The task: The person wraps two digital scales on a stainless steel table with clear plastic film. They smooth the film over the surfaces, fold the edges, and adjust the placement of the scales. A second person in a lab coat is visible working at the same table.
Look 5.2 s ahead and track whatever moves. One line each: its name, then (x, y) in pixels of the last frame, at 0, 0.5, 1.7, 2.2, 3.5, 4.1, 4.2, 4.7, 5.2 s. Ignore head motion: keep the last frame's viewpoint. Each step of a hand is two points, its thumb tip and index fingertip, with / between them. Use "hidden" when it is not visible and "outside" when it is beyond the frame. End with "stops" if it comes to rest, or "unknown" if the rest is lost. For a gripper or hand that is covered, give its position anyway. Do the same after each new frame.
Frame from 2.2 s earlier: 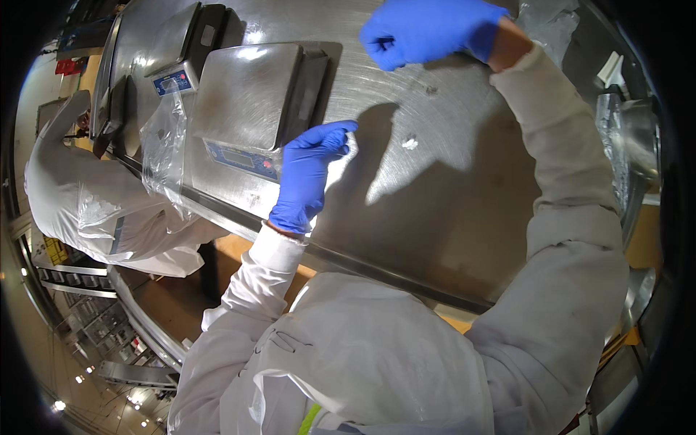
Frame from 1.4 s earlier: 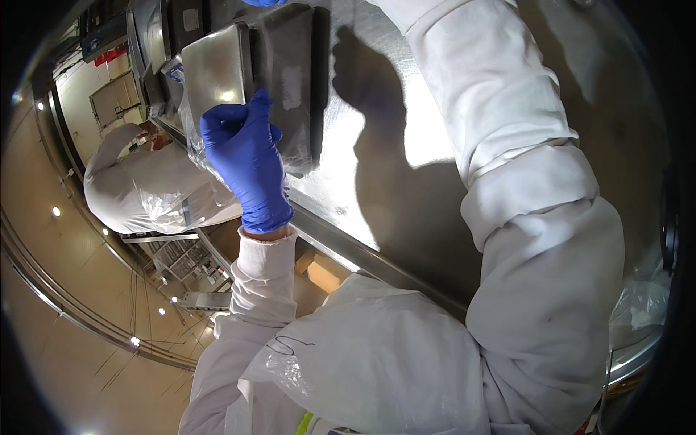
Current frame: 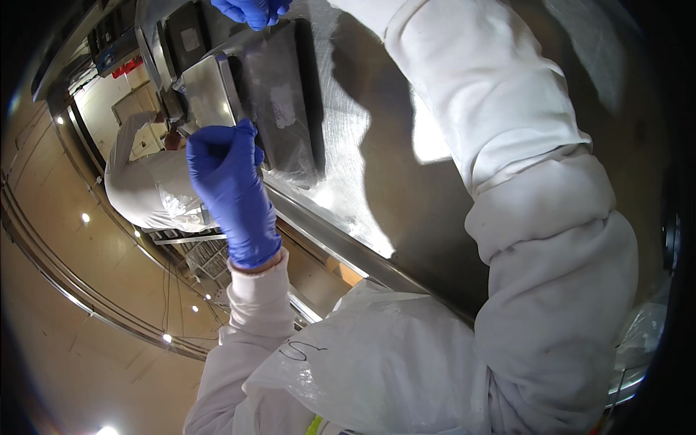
left hand: (243, 121)/(233, 134) (248, 112)/(231, 122) (257, 123)/(247, 136) (265, 121)/(253, 133) (236, 164)/(257, 107) (244, 164)/(257, 113) (251, 160)/(259, 114) (285, 138)/(267, 110) (310, 147)/(265, 114)
right hand: (243, 35)/(235, 38) (241, 39)/(231, 42) (243, 39)/(227, 41) (245, 25)/(227, 26) (251, 34)/(244, 36) (248, 39)/(246, 41) (247, 40)/(245, 42) (243, 43)/(246, 47) (239, 31)/(246, 34)

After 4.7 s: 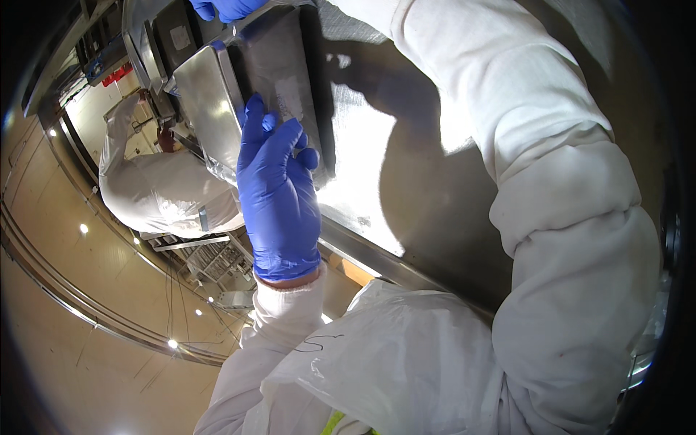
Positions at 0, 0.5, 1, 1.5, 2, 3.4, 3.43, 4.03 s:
left hand: (289, 130)/(267, 101) (316, 139)/(265, 106) (345, 169)/(321, 130) (415, 298)/(388, 265) (496, 392)/(498, 384) (489, 433)/(521, 409) (489, 433)/(521, 409) outside
right hand: (238, 32)/(241, 36) (233, 21)/(241, 23) (254, 11)/(253, 7) (481, 357)/(496, 344) (565, 350)/(576, 337) (613, 342)/(618, 331) (612, 344)/(617, 334) outside

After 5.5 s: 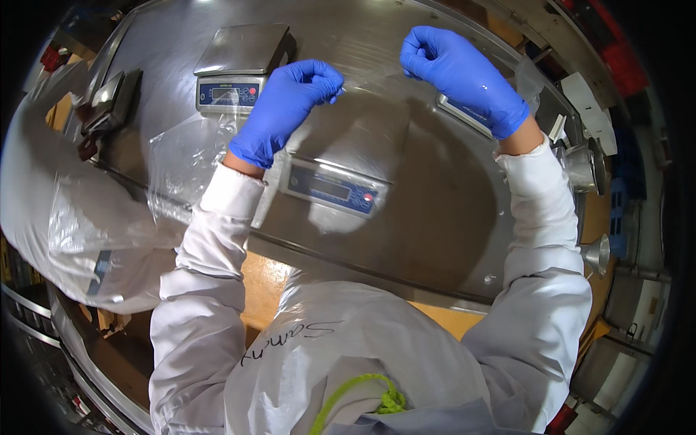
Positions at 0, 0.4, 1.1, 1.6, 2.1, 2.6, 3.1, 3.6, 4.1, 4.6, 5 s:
strip of clear tape: (375, 80) (328, 64) (334, 90) (353, 94) (356, 101) (357, 102) (360, 96) (362, 89) (362, 89) (363, 87) (360, 94)
left hand: (340, 80)/(340, 82) (308, 69)/(308, 71) (313, 95)/(313, 94) (330, 90)/(331, 86) (332, 97)/(336, 93) (334, 96)/(337, 90) (334, 92)/(339, 85) (348, 81)/(342, 78) (339, 84)/(336, 83) (333, 84)/(337, 77) (330, 96)/(336, 89)
right hand: (406, 58)/(412, 66) (349, 55)/(353, 57) (358, 86)/(358, 82) (381, 103)/(379, 96) (385, 110)/(384, 105) (386, 112)/(385, 108) (386, 106)/(384, 98) (389, 95)/(387, 88) (390, 96)/(387, 96) (398, 97)/(400, 91) (386, 102)/(388, 91)

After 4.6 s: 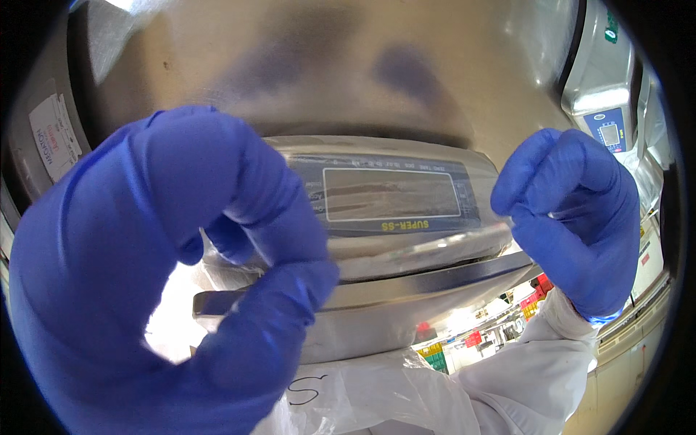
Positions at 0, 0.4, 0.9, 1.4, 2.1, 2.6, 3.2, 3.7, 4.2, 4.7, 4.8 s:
strip of clear tape: (419, 252) (396, 246) (409, 244) (390, 250) (401, 251) (513, 221) (516, 209) (498, 217) (481, 198) hidden hidden
left hand: (250, 255)/(242, 208) (267, 256)/(276, 248) (288, 232)/(281, 225) (287, 235)/(275, 238) (299, 242)/(296, 239) (437, 192)/(448, 189) (507, 180)/(503, 153) (458, 217)/(463, 212) (419, 201)/(400, 163) (358, 133)/(304, 71) (345, 121)/(302, 66)
right hand: (524, 226)/(543, 213) (482, 224)/(509, 195) (495, 224)/(511, 227) (490, 317)/(472, 241) (522, 361)/(489, 250) (546, 221)/(560, 214) (538, 221)/(535, 209) (507, 236)/(507, 224) (500, 236)/(494, 212) (459, 209)/(468, 200) (462, 216)/(465, 198)

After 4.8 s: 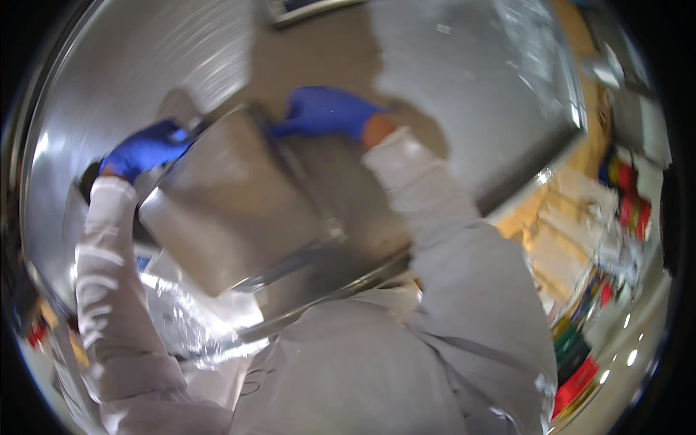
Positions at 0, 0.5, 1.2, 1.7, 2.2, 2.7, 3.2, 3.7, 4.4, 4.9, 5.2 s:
left hand: (192, 146)/(182, 141) (128, 115)/(124, 110) (574, 246)/(571, 196) (553, 237)/(529, 190) (579, 232)/(560, 197) (574, 248)/(557, 214) (521, 256)/(510, 240) (507, 262)/(500, 248) (493, 248)/(487, 239) (541, 212)/(534, 207) (555, 198)/(548, 193)
right hand: (272, 134)/(298, 125) (481, 198)/(460, 203) (508, 197)/(494, 189) (538, 172)/(531, 165) (546, 133)/(545, 126) (560, 123)/(560, 118) (545, 157)/(540, 159) (524, 163)/(521, 154) (556, 128)/(554, 126) (569, 116)/(564, 105) (569, 111)/(566, 107)

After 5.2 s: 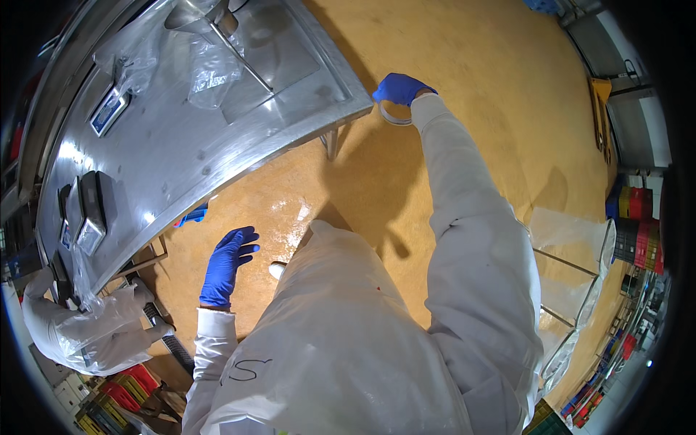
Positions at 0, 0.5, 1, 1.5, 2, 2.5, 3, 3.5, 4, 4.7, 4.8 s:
roll of clear tape: (396, 111) (390, 86) (334, 119) (262, 202) (268, 242) (251, 238) (318, 211) (327, 210) (305, 215) (300, 219) (299, 219)
left hand: (240, 233)/(252, 230) (280, 153)/(278, 143) (272, 137)/(274, 134) (196, 205)/(198, 201) (173, 257)/(170, 254) (163, 269)/(160, 269) (234, 158)/(229, 156) (243, 154)/(234, 152) (208, 179)/(209, 183) (251, 157)/(256, 147) (251, 160)/(256, 149)
right hand: (377, 98)/(382, 98) (367, 77)/(368, 76) (312, 104)/(313, 99) (302, 203)/(270, 166) (280, 249)/(255, 237) (254, 243)/(248, 229) (318, 216)/(315, 197) (324, 212)/(327, 191) (308, 207)/(311, 199) (296, 205)/(290, 210) (296, 204)/(290, 209)

